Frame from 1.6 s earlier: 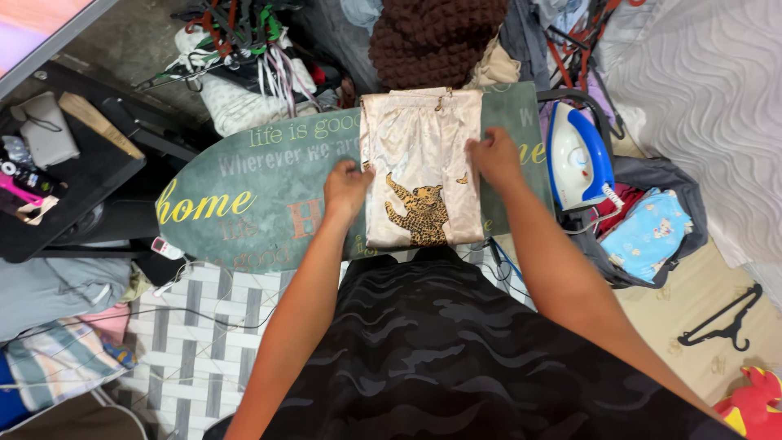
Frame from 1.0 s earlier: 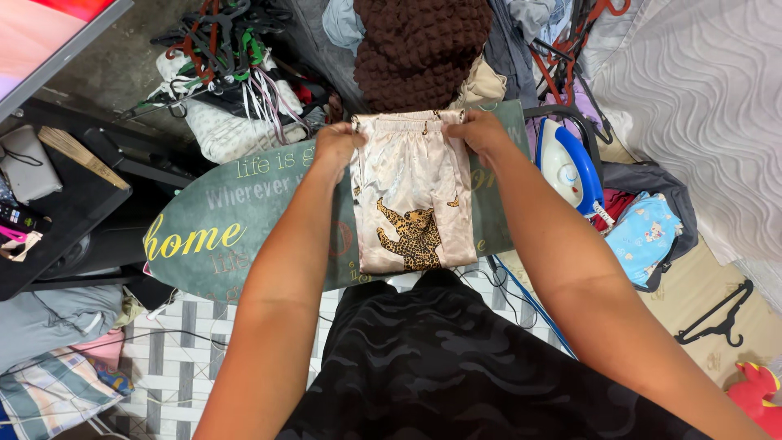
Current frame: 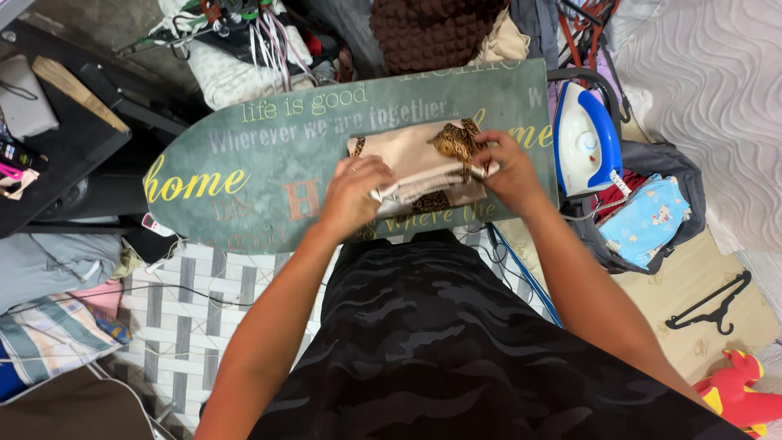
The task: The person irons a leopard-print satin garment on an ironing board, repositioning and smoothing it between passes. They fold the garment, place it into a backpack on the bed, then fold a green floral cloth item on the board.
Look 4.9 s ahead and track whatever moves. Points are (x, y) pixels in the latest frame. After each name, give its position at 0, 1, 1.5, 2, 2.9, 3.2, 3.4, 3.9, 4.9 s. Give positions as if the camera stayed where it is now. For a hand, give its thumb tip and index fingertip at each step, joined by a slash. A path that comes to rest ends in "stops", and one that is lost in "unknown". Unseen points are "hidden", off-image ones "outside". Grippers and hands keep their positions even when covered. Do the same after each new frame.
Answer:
leopard-print satin garment: (415, 165) (411, 173) (419, 174) (419, 167) (426, 155) (429, 163) (446, 158) (478, 183) (653, 264)
left hand: (374, 196)/(388, 183) (407, 234)/(419, 204) (392, 186)/(396, 160) (365, 150)/(359, 141) (391, 168)/(381, 173) (407, 161)/(403, 163) (419, 156)/(415, 156) (438, 193)/(454, 151) (596, 248)/(674, 215)
right hand: (471, 173)/(474, 164) (437, 164)/(447, 130) (462, 133)/(455, 119) (493, 101)/(500, 105) (465, 128)/(490, 125) (452, 155)/(455, 157) (471, 159)/(470, 149) (501, 204)/(506, 165) (640, 310)/(700, 270)

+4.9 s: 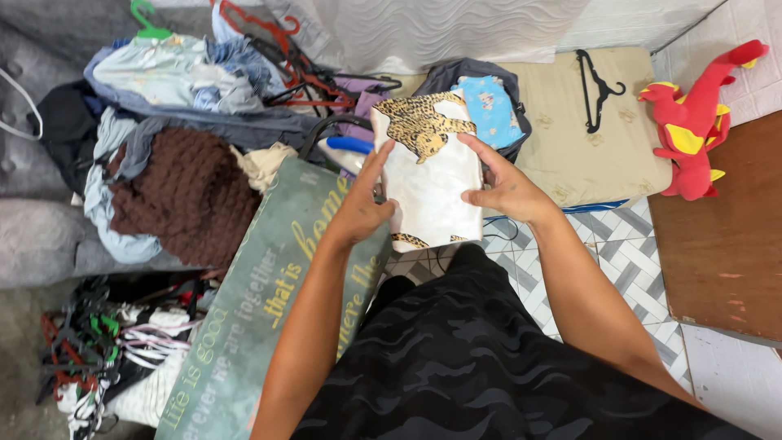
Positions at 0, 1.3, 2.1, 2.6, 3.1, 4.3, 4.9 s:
leopard-print satin garment: (429, 171) (477, 93) (474, 97) (473, 91) (471, 92) (482, 73) (482, 73)
left hand: (394, 205)/(392, 141) (461, 110)/(455, 82) (463, 109)/(463, 93) (483, 118)/(476, 97) (481, 121)/(471, 100) (401, 129)/(361, 95) (328, 166)/(276, 146)
right hand: (463, 201)/(456, 137) (498, 99)/(501, 74) (490, 105)/(501, 85) (488, 101)/(494, 87) (479, 112)/(489, 95) (437, 104)/(449, 50) (364, 123)/(358, 64)

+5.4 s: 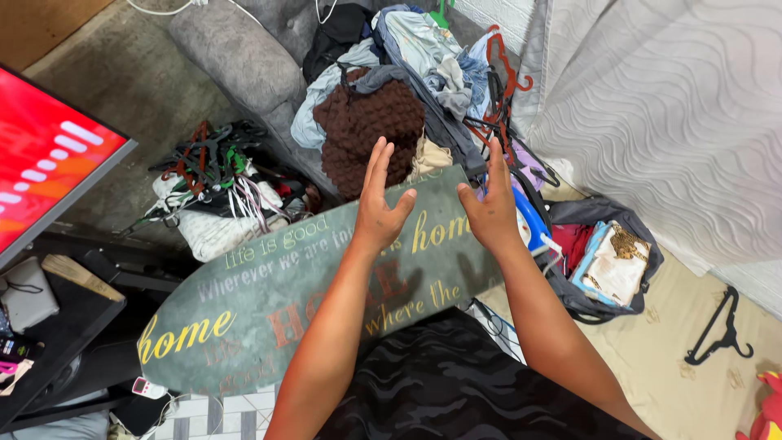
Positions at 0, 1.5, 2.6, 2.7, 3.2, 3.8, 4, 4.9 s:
green floral garment: (423, 51) (413, 35) (355, 96) (346, 96) (299, 35) (345, 186) (358, 221) (348, 274)
green plastic hanger: (440, 16) (440, 16) (321, 51) (306, 57) (199, 31) (335, 133) (358, 164) (370, 230)
left hand: (412, 193)/(390, 145) (402, 114)/(378, 88) (319, 144)/(305, 121) (314, 152)/(298, 130) (327, 123)/(304, 100) (313, 204)/(316, 190) (317, 232)/(316, 215) (300, 270)/(291, 255)
right hand: (461, 186)/(496, 140) (409, 70)/(407, 69) (392, 98)/(389, 83) (378, 89)/(378, 75) (319, 1)/outside (373, 218)/(363, 206) (412, 217)/(415, 224) (377, 234)/(379, 222)

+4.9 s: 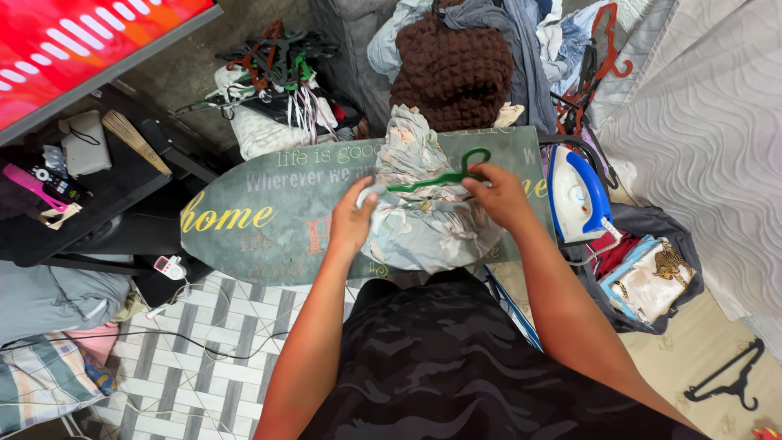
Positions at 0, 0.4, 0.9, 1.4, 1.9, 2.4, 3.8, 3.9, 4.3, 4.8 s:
green floral garment: (422, 214) (422, 211) (443, 209) (403, 237) (403, 237) (403, 237) (417, 201) (416, 205) (447, 227) (455, 208)
green plastic hanger: (450, 178) (500, 129) (526, 73) (376, 90) (236, 66) (197, 37) hidden hidden (352, 54) (352, 54)
left hand: (376, 195)/(369, 178) (358, 193)/(364, 190) (459, 182)/(443, 156) (382, 177)/(387, 177) (297, 151)/(292, 135) (258, 106)/(245, 102) (440, 238)/(411, 202) (445, 248)/(413, 203) (457, 234)/(448, 227) (447, 174)/(455, 167)
right hand: (466, 182)/(470, 172) (525, 153)/(521, 162) (542, 98)/(535, 99) (404, 165)/(405, 155) (303, 140)/(300, 131) (272, 96)/(269, 88) (460, 235)/(458, 198) (461, 240)/(457, 213) (488, 220)/(482, 215) (480, 214)/(507, 161)

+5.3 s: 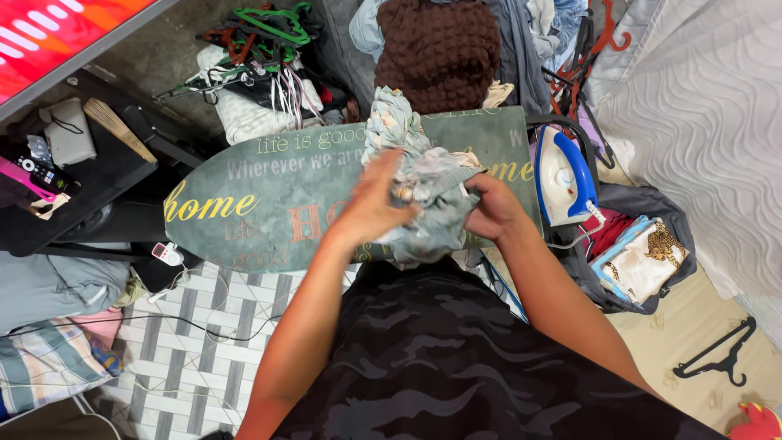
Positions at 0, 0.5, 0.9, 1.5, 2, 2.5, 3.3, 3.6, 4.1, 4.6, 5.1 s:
green floral garment: (423, 189) (417, 175) (412, 186) (425, 185) (421, 188) (433, 193) (421, 183) (421, 184) (423, 171) (413, 176) (415, 182)
left hand: (409, 211)/(396, 156) (385, 165)/(401, 151) (427, 203)/(421, 169) (414, 174)/(416, 170) (400, 161)/(413, 152) (404, 168)/(420, 157) (401, 168)/(424, 155) (388, 155)/(421, 152) (330, 150)/(330, 146) (429, 180)/(428, 180) (404, 152)/(406, 176)
right hand: (465, 182)/(442, 174) (460, 189)/(476, 131) (442, 161)/(433, 154) (481, 171)/(482, 150) (470, 184)/(464, 167) (471, 201)/(456, 177) (443, 208)/(472, 161) (464, 199)/(493, 156) (562, 152)/(529, 136) (471, 193)/(460, 179) (488, 202)/(489, 195)

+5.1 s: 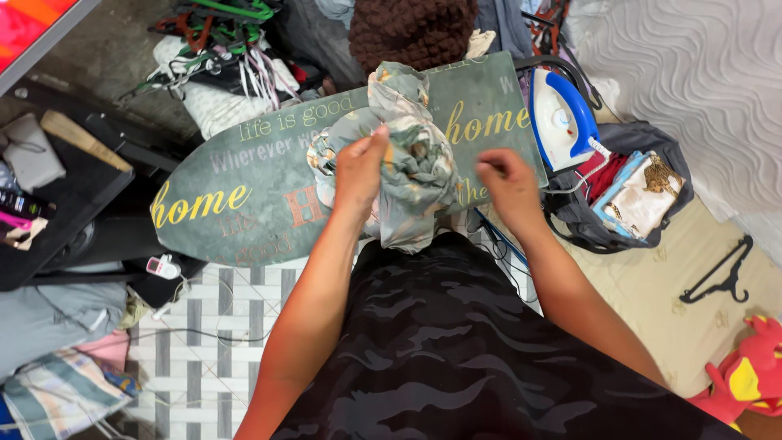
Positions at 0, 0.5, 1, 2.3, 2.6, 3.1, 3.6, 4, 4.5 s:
green floral garment: (401, 159) (419, 156) (422, 160) (419, 169) (431, 182) (460, 175) (481, 160) (450, 176) (439, 178)
left hand: (383, 129)/(390, 155) (429, 185)/(417, 160) (390, 163)/(384, 155) (377, 137)/(381, 128) (404, 144)/(408, 147) (385, 166)/(375, 145) (449, 161)/(446, 140) (425, 147)/(415, 153) (350, 164)/(344, 157)
right hand: (479, 167)/(479, 160) (501, 121)/(485, 135) (520, 144)/(512, 119) (495, 168)/(500, 139) (465, 168)/(446, 160) (478, 151)/(462, 150) (503, 112)/(495, 114) (452, 139)/(450, 147) (533, 113)/(498, 110)

